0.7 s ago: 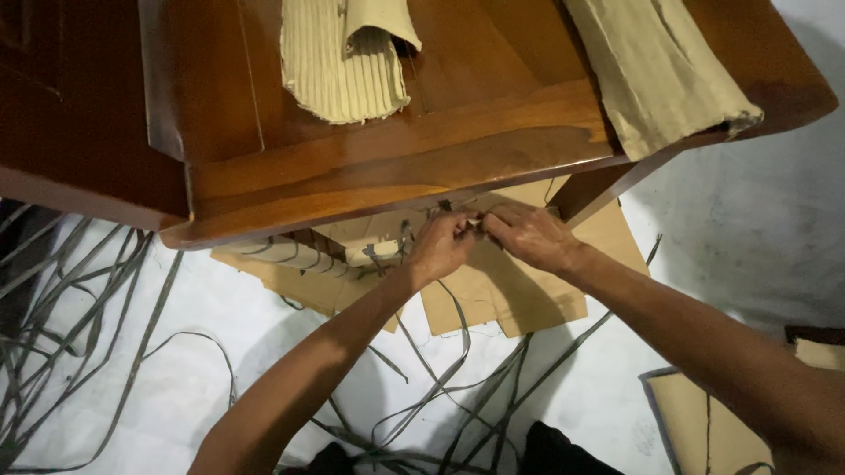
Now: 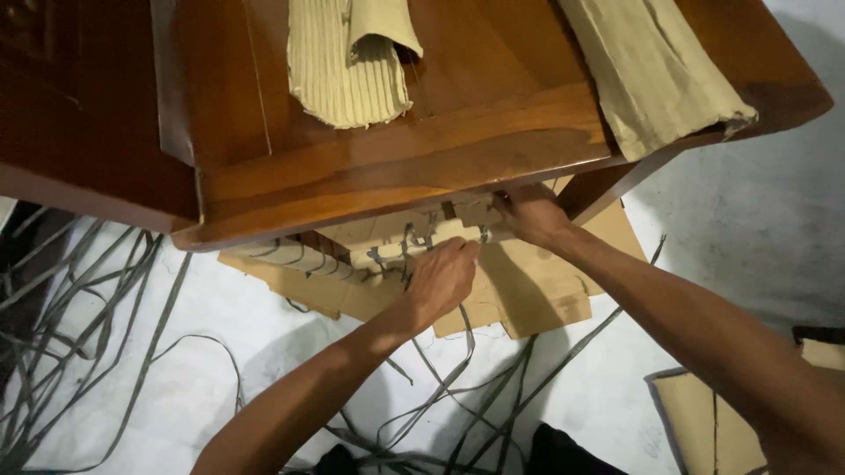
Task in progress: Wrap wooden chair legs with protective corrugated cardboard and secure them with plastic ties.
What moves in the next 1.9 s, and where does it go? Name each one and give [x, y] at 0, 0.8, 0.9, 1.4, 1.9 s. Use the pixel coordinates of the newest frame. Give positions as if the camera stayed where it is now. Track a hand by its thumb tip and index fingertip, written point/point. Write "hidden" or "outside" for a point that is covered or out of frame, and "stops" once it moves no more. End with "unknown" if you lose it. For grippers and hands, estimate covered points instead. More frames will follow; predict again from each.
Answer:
left hand: [468, 260]/[473, 258] [476, 267]/[483, 262] [476, 267]/[482, 263] [476, 261]/[476, 259] [471, 242]/[468, 238]
right hand: [495, 206]/[502, 206] [497, 229]/[498, 228] [494, 229]/[498, 226] [485, 230]/[490, 232] [484, 232]/[486, 234]

